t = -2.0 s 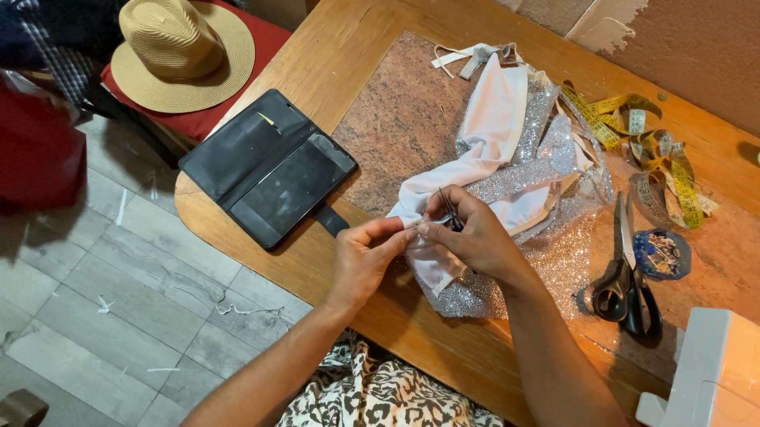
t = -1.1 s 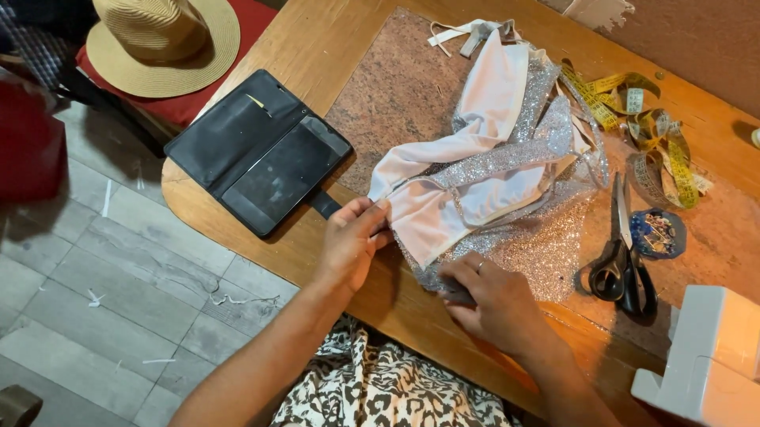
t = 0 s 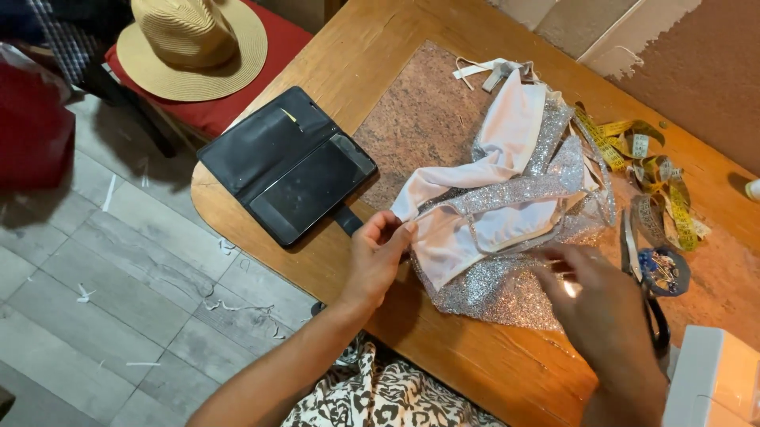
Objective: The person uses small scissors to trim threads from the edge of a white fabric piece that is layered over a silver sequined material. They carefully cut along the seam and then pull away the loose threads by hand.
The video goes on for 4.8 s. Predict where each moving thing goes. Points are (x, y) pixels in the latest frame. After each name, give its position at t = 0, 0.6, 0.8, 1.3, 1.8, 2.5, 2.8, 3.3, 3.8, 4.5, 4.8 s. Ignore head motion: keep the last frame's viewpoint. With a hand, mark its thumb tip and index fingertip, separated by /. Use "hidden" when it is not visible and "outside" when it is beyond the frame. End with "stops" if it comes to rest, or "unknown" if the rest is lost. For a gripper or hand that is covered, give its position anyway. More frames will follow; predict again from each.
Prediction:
small blue-handled thread snips: (570, 282) (581, 327) stops
left hand: (413, 224)/(408, 228) (412, 217)/(404, 225) (411, 217)/(406, 221) (413, 217)/(409, 222) (412, 217)/(408, 222) (416, 216)/(410, 221) (425, 223)/(416, 221) (429, 229)/(433, 215) (443, 227)/(441, 214) (452, 226)/(455, 216) (453, 228)/(458, 217)
right hand: (536, 272)/(536, 254) (436, 325)/(449, 292) (447, 314)/(449, 295) (438, 303)/(443, 292) (451, 300)/(451, 292) (433, 299)/(435, 288) (447, 270)/(445, 256) (428, 236)/(440, 213) (435, 238)/(446, 217) (464, 232)/(467, 221) (462, 229)/(466, 219)

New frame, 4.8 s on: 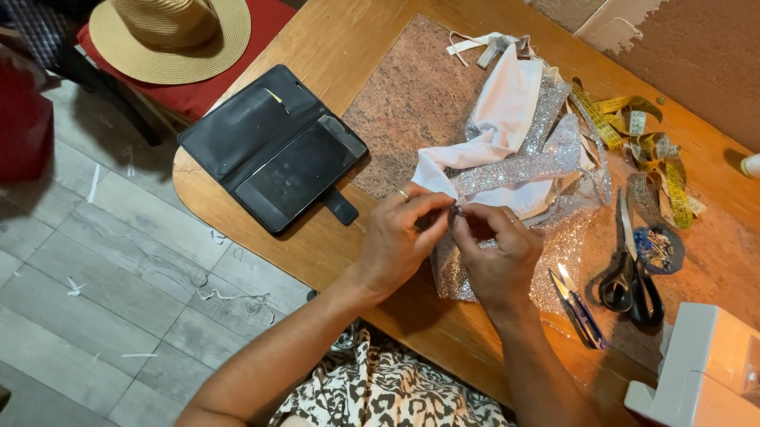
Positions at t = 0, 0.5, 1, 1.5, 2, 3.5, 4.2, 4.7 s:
left hand: (448, 213)/(453, 202) (446, 211)/(458, 204) (447, 206)/(451, 207) (453, 211)/(453, 215) (455, 209)/(456, 202) (456, 205)/(457, 204) (438, 210)/(450, 201) (460, 216)/(459, 219)
right hand: (458, 214)/(462, 204) (463, 217)/(464, 208) (466, 211)/(466, 202) (464, 214)/(464, 205) (464, 217)/(465, 213) (468, 214)/(466, 208) (473, 214)/(465, 212) (481, 220)/(477, 219)

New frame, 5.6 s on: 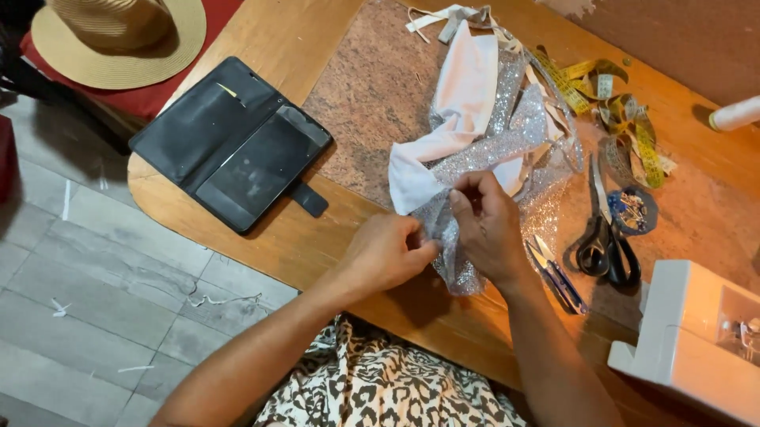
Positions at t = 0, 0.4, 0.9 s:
left hand: (436, 247)/(415, 256) (452, 236)/(446, 256) (457, 236)/(436, 262)
right hand: (459, 192)/(455, 190) (469, 219)/(478, 217) (480, 219)/(476, 227)

